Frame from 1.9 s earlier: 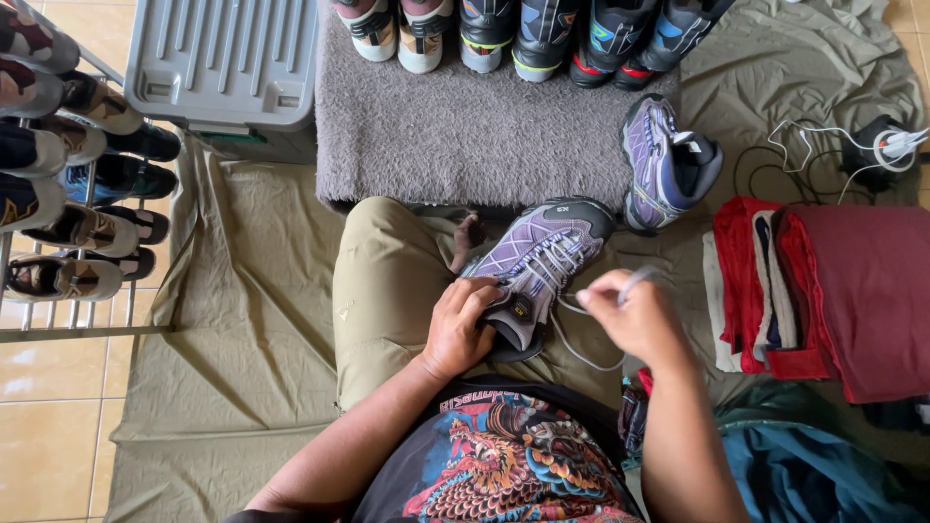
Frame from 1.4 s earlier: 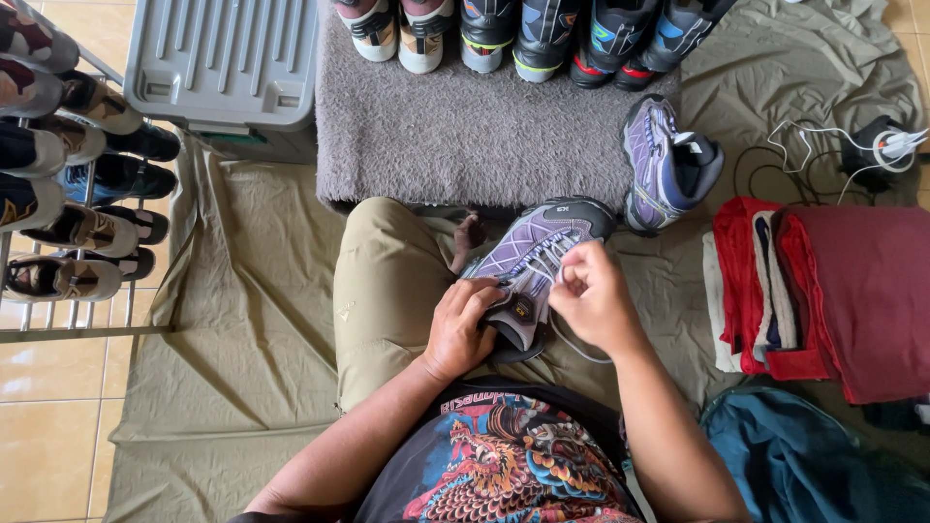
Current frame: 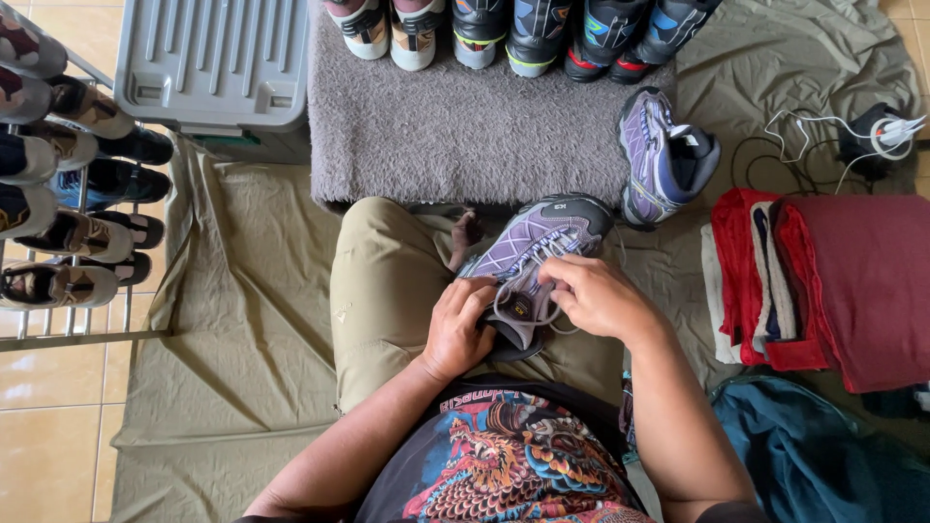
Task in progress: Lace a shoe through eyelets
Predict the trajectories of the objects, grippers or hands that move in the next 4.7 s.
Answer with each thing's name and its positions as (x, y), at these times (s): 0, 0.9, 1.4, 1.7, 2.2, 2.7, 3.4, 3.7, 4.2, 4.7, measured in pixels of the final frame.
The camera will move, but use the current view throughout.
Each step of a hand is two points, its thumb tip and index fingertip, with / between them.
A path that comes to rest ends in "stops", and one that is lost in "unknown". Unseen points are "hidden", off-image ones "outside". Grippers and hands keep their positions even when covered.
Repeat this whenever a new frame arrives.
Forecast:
light grey shoelace: (532, 283) (538, 232) (540, 246) (507, 252) (510, 256) (568, 267) (584, 294) (546, 256) stops
right hand: (551, 295)/(543, 283) (561, 233)/(568, 230) (563, 253)/(570, 260) (543, 252)/(542, 237) (567, 273)/(555, 257) (672, 317)/(671, 295) (654, 275)/(654, 245) (560, 282)/(555, 265) (558, 247)/(557, 229) (559, 279)/(555, 275)

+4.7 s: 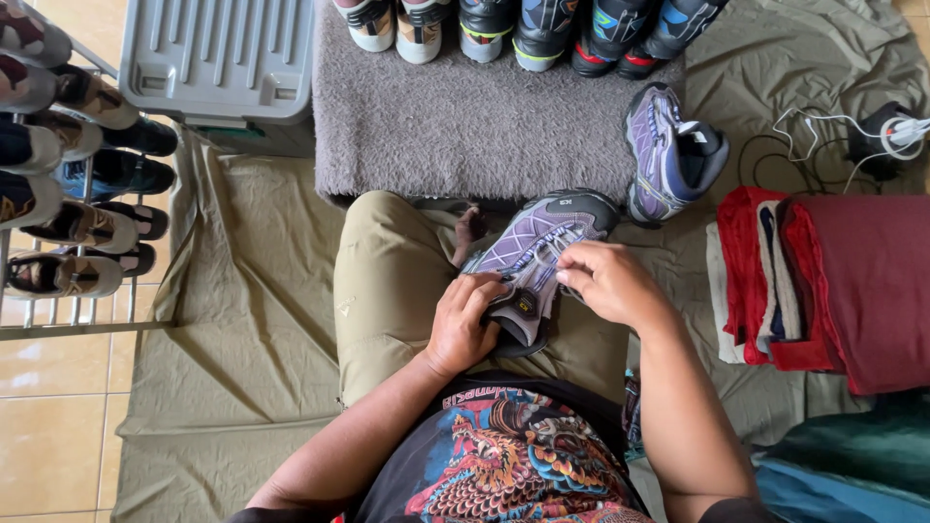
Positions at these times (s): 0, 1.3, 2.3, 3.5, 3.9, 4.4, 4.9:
light grey shoelace: (552, 254) (552, 249) (562, 243) (561, 260) (627, 255) (703, 279) (558, 248)
right hand: (563, 274)/(560, 270) (564, 272)/(575, 284) (579, 209)/(585, 184) (607, 311)/(617, 310) (767, 265)/(783, 247) (914, 264)/(906, 268) (565, 266)/(567, 259)

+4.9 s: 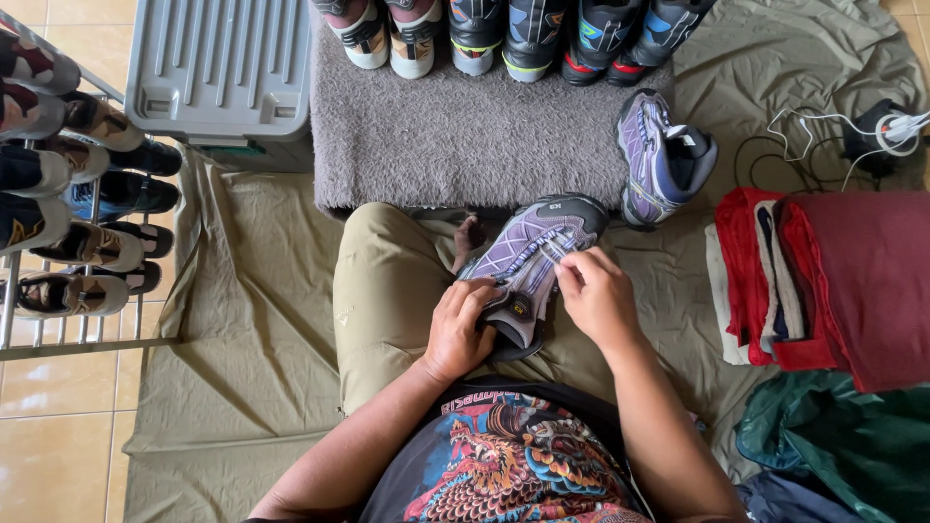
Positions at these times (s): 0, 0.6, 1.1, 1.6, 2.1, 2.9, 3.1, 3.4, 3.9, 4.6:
light grey shoelace: (554, 253) (552, 249) (539, 272) (516, 256) (533, 250) (544, 224) (508, 216) (512, 247) (551, 250) (538, 249)
left hand: (482, 317)/(499, 291) (489, 321)/(503, 293) (550, 302)/(531, 285) (492, 236)/(507, 250) (564, 300)/(558, 292) (543, 292)/(536, 258) (547, 291)/(543, 259) (544, 291)/(538, 266) (551, 271)/(519, 204) (548, 261)/(524, 199)
right hand: (561, 271)/(563, 264) (563, 259)/(564, 250) (537, 298)/(539, 261) (536, 279)/(532, 264) (531, 256)/(534, 261) (560, 211)/(562, 211) (557, 211)/(547, 182) (551, 254)/(552, 243) (576, 272)/(569, 261) (545, 250)/(552, 234)

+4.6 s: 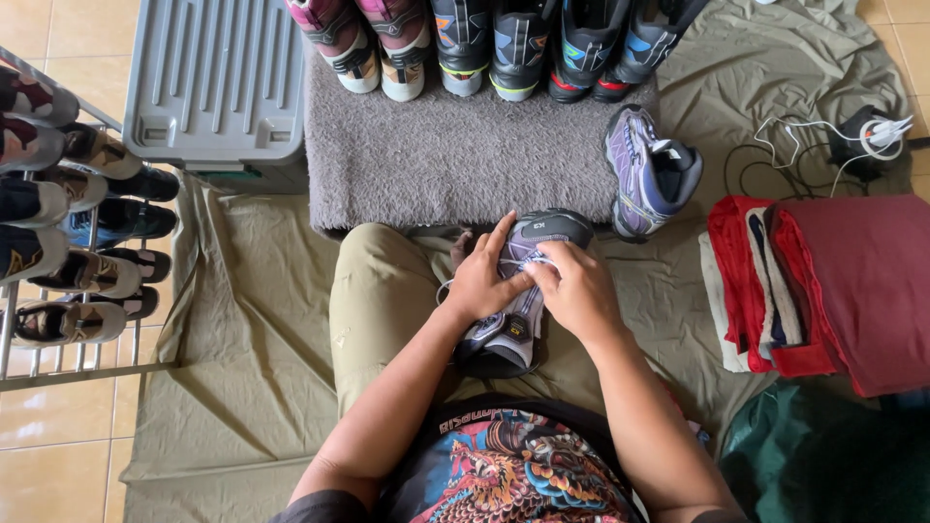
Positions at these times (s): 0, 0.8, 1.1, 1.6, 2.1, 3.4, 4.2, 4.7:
light grey shoelace: (526, 263) (537, 263) (530, 261) (561, 262) (567, 273) (566, 278) (527, 260) (542, 259)
left hand: (537, 275)/(512, 214) (538, 279)/(510, 213) (539, 276)/(509, 214) (535, 276)/(505, 215) (537, 277)/(508, 215) (532, 275)/(503, 216) (531, 273)/(500, 216) (532, 270)/(527, 230)
right hand: (533, 263)/(540, 248) (550, 269)/(562, 259) (549, 262)/(555, 263) (616, 257)/(624, 265) (626, 263)/(633, 256) (609, 266)/(615, 261) (540, 256)/(543, 248) (553, 271)/(557, 271)

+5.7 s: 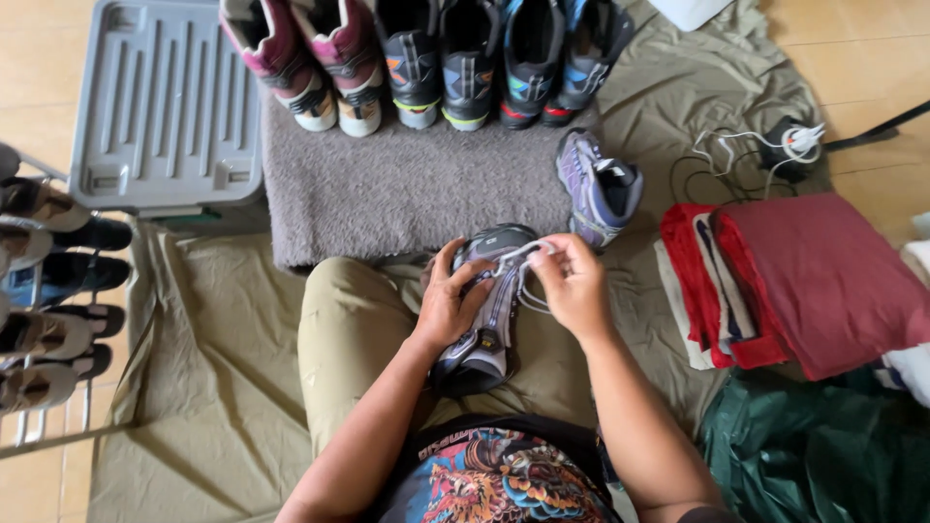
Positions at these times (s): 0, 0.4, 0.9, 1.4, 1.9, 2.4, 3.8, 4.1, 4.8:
light grey shoelace: (519, 267) (510, 303) (481, 293) (502, 300) (517, 304) (512, 301) (492, 319) (493, 318) (516, 291)
left hand: (490, 282)/(494, 262) (492, 282)/(497, 261) (493, 283)/(498, 263) (478, 286)/(476, 266) stops
right hand: (537, 252)/(541, 245) (514, 282)/(523, 278) (504, 289)/(518, 285) (521, 270)/(519, 269) (502, 283)/(515, 284) (512, 274)/(516, 256) (508, 267)/(514, 261) (506, 264)/(513, 264) (590, 249)/(597, 247)

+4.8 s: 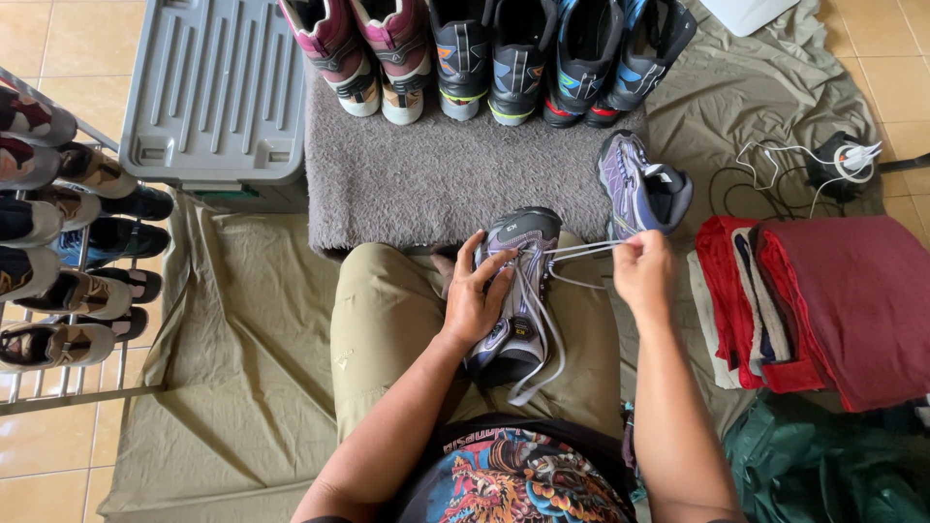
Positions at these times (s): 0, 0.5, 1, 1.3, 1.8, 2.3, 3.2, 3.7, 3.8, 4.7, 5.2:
light grey shoelace: (546, 283) (545, 312) (542, 313) (544, 304) (566, 276) (538, 282) (527, 260) (582, 256) (585, 256) (536, 259) (581, 258)
left hand: (507, 272)/(514, 251) (507, 271)/(512, 251) (506, 271)/(506, 260) (510, 273)/(507, 265) (508, 272)/(508, 258) (506, 272)/(514, 252) (504, 273)/(513, 252) (504, 276)/(513, 257) (506, 276)/(515, 257) (506, 275)/(503, 268) (505, 276)/(500, 265)
right hand: (626, 247)/(633, 245) (544, 262)/(551, 248) (541, 254)/(548, 256) (560, 257)/(567, 257) (637, 255)/(642, 247) (547, 260)/(550, 257) (546, 257)/(548, 255) (661, 248)/(666, 245) (663, 246)/(670, 243) (545, 261)/(548, 257) (645, 245)/(650, 246)

